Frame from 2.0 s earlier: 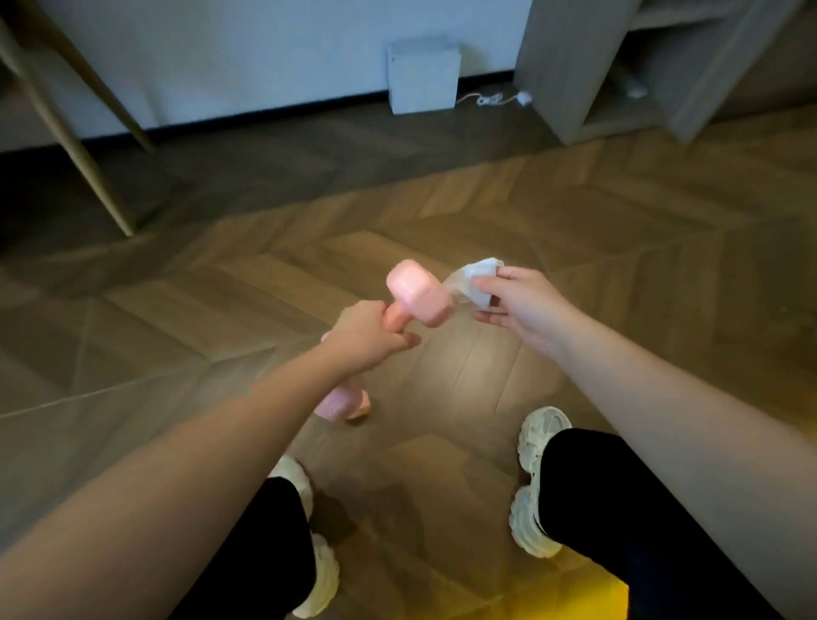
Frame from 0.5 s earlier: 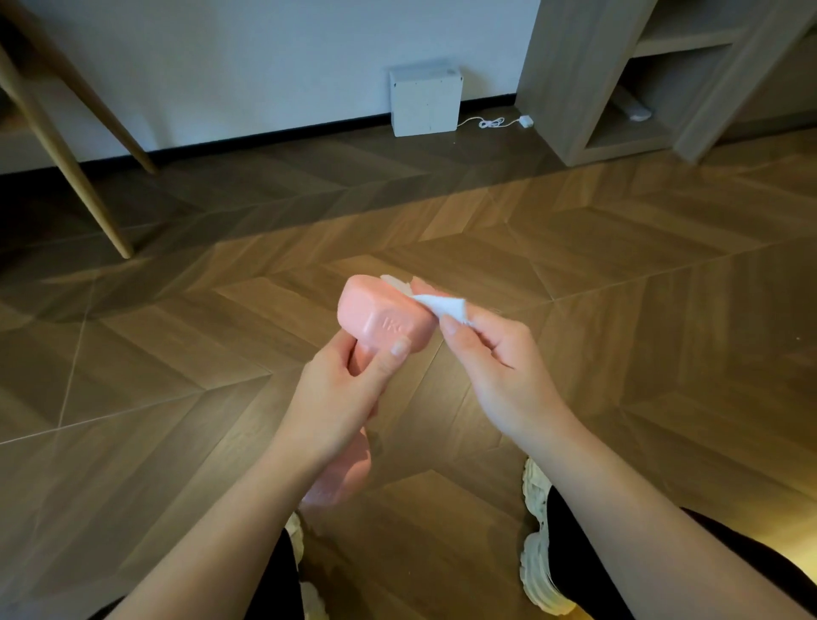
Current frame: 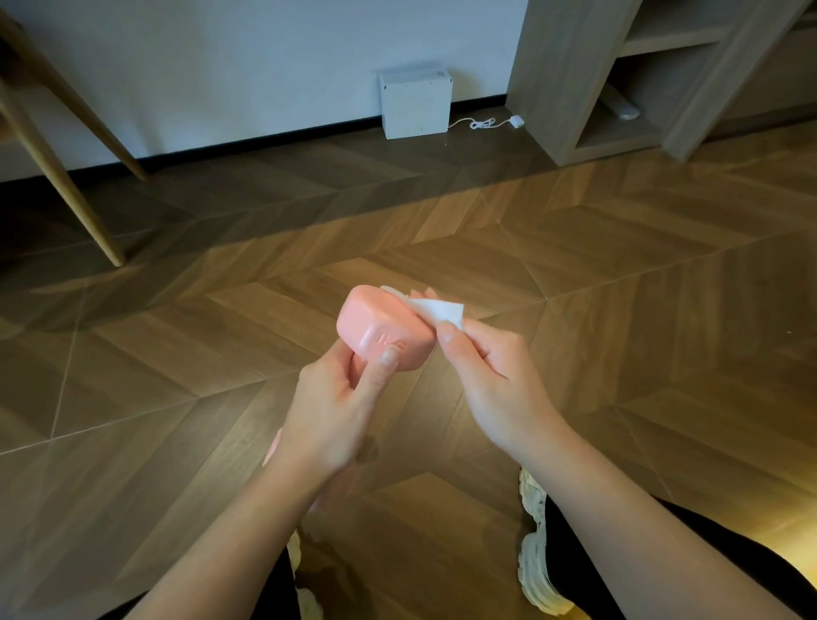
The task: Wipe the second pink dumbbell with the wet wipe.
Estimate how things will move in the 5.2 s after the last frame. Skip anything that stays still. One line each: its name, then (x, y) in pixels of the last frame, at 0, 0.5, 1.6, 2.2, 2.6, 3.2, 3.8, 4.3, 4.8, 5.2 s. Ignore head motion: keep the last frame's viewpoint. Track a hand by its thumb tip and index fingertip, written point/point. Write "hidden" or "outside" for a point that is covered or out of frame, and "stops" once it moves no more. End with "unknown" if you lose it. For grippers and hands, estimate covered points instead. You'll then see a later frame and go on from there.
white wet wipe: (434, 311) (437, 309) (427, 334) (427, 330) (428, 315) (433, 309) (436, 311) (436, 317) stops
left hand: (389, 342)/(386, 361) (395, 345)/(388, 371) (386, 340)/(385, 367) (410, 362)/(395, 388) (413, 374)/(396, 393) (409, 369)/(394, 389) (391, 351)/(372, 394) (374, 334)/(375, 373) (379, 332)/(378, 379) (388, 337)/(380, 391)
right hand: (441, 321)/(404, 303) (445, 322)/(422, 335) (439, 343)/(421, 363) (442, 341)/(408, 329) (441, 328)/(409, 330) (446, 320)/(410, 318) (448, 324)/(418, 322) (447, 335)/(415, 326) (448, 334)/(410, 336) (451, 331)/(418, 316)

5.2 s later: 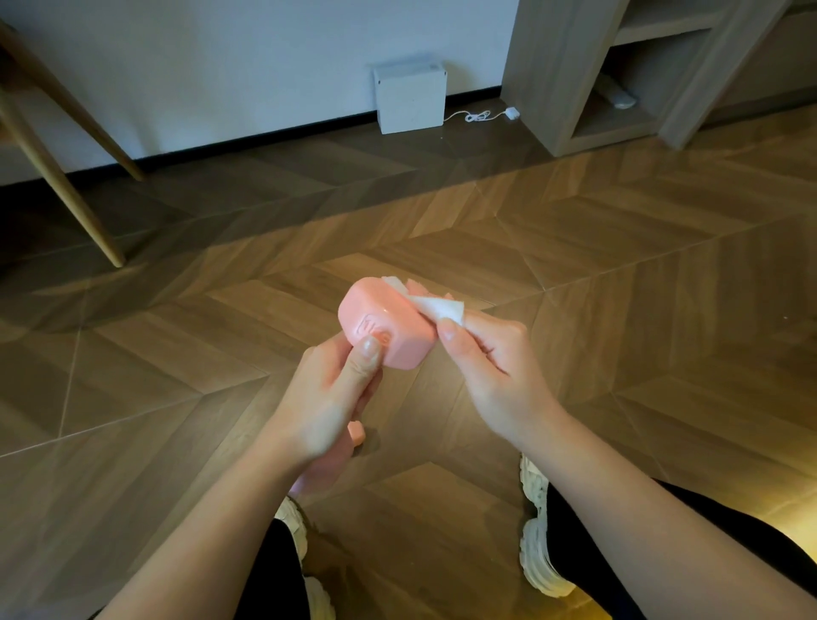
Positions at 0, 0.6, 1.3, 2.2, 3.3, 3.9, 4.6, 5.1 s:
pink dumbbell: (352, 384) (351, 387) (362, 402) (349, 394) (371, 418) (353, 411) (370, 361) (309, 351)
white wet wipe: (434, 307) (438, 327) (426, 311) (445, 336) (440, 324) (450, 348) (475, 391) (406, 353)
left hand: (383, 325)/(378, 380) (383, 331)/(381, 373) (408, 360)/(391, 399) (378, 335)/(373, 388) (411, 355)/(393, 412) (420, 395)/(396, 403) (399, 387)/(371, 412) (327, 314)/(309, 342)
right hand: (445, 319)/(413, 305) (449, 333)/(414, 324) (438, 320)/(405, 306) (462, 342)/(439, 346) (457, 329)/(451, 359) (444, 353)/(444, 385) (432, 355)/(434, 370) (382, 384)/(377, 347)

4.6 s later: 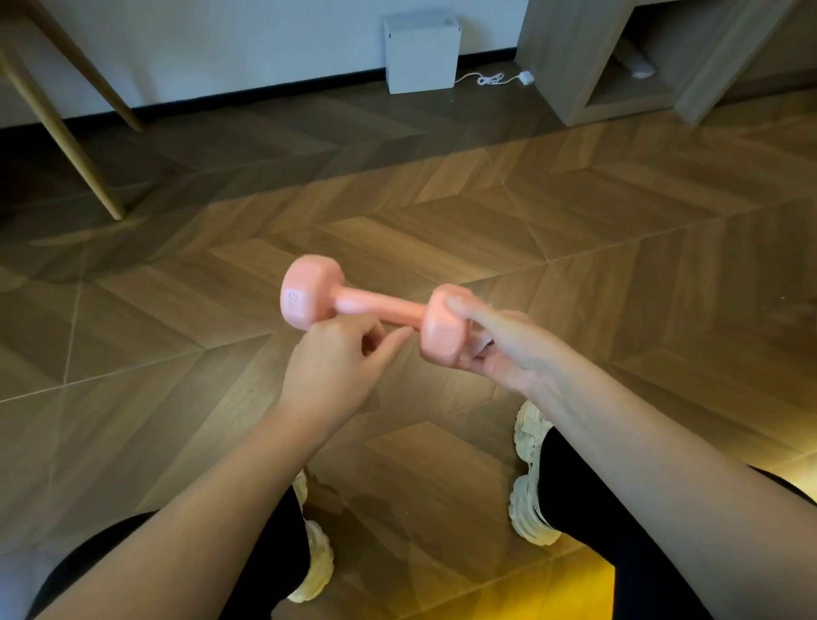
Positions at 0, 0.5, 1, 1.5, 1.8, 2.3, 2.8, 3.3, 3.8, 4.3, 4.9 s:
pink dumbbell: (379, 307) (321, 291) (309, 302) (317, 309) (312, 307) (301, 304) (297, 305) (302, 307) stops
white wet wipe: (481, 340) (419, 292) (393, 326) (401, 339) (400, 336) (379, 333) (381, 333) (383, 339) (389, 337) (401, 330) (387, 342)
left hand: (407, 332)/(379, 356) (339, 256)/(322, 280) (321, 265)/(306, 281) (333, 273)/(319, 289) (325, 269)/(311, 285) (319, 271)/(305, 283) (314, 271)/(299, 284) (319, 273)/(303, 287) (313, 271)/(297, 290) (320, 266)/(305, 288) (310, 263)/(301, 287)
right hand: (441, 304)/(441, 319) (395, 321)/(390, 287) (372, 332)/(384, 293) (376, 333)/(386, 307) (378, 338)/(376, 308) (359, 334)/(373, 296) (358, 328)/(367, 296) (361, 342)/(372, 299) (370, 346)/(364, 305) (385, 318)/(357, 320) (365, 346)/(367, 308)

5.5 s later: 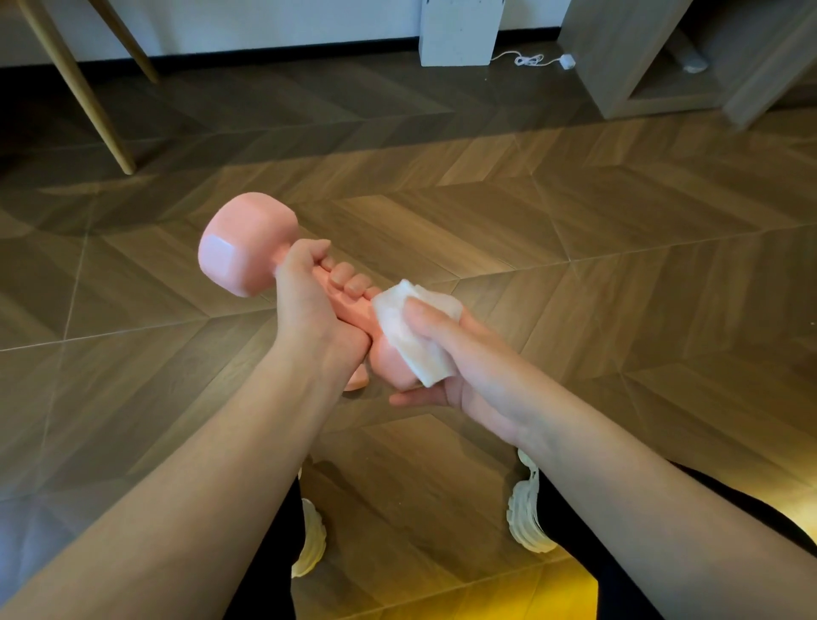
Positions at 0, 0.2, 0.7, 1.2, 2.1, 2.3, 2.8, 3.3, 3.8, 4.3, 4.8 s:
pink dumbbell: (329, 291) (325, 289) (333, 291) (334, 294) (333, 284) (326, 286) (329, 282) (325, 282) (340, 281) (339, 278) (333, 279)
white wet wipe: (415, 329) (414, 332) (410, 341) (416, 332) (420, 330) (427, 315) (415, 321) (422, 321) (426, 319) (431, 314) (420, 324)
left hand: (336, 246)/(321, 270) (327, 242)/(315, 267) (336, 239)/(327, 265) (333, 241)/(328, 268) (338, 231)/(328, 263) (334, 231)/(323, 261) (334, 231)/(323, 260) (327, 226)/(320, 256) (346, 228)/(337, 258) (346, 226)/(336, 255) (335, 221)/(325, 252)
right hand: (400, 310)/(391, 300) (403, 339)/(391, 296) (388, 348)/(394, 301) (402, 334)/(402, 294) (398, 323)/(393, 298) (418, 286)/(373, 319) (395, 303)/(396, 291) (408, 307)/(401, 283) (409, 295)/(391, 306) (422, 284)/(383, 311) (401, 309)/(407, 280)

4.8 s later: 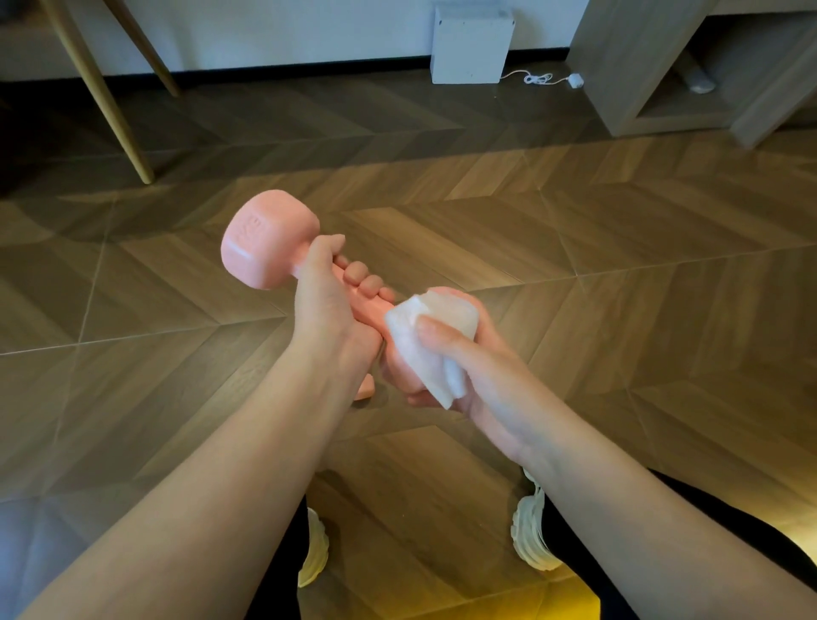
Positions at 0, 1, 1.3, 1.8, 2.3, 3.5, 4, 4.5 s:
white wet wipe: (431, 339) (437, 330) (443, 340) (446, 324) (453, 333) (440, 348) (466, 324) (445, 335)
right hand: (414, 324)/(419, 295) (426, 305)/(403, 313) (428, 336)/(410, 306) (439, 306)/(418, 295) (441, 314)/(394, 335) (426, 352)/(405, 321) (452, 297)/(415, 312) (435, 310)/(391, 328)

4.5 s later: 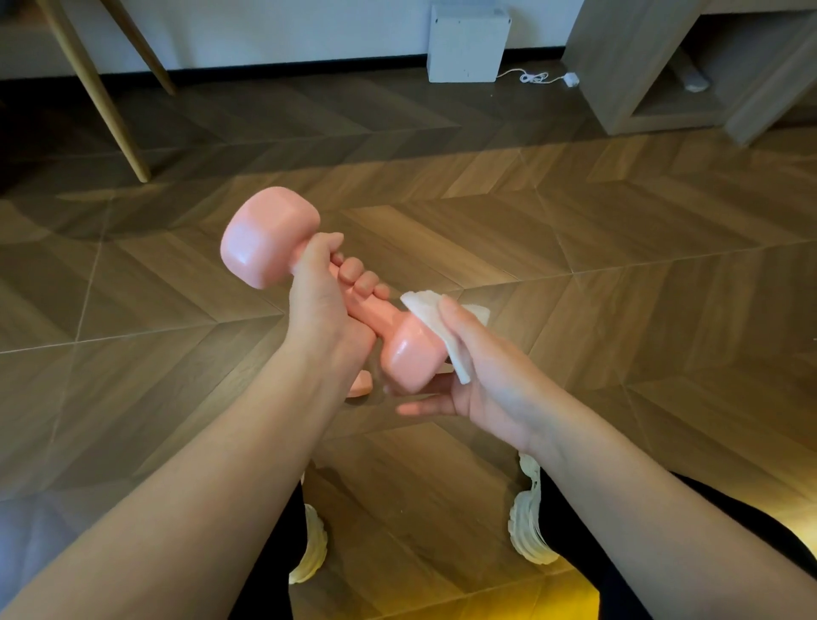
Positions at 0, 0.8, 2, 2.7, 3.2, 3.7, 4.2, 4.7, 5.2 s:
white wet wipe: (442, 327) (427, 342) (440, 330) (442, 321) (447, 320) (447, 322) (440, 319) (440, 321) (450, 320)
right hand: (432, 302)/(389, 321) (405, 351)/(410, 302) (418, 308)/(406, 311) (433, 289)/(397, 309) (437, 291)/(403, 305) (435, 290)/(403, 305) (437, 292)/(404, 301) (432, 297)/(406, 293) (443, 285)/(411, 296)

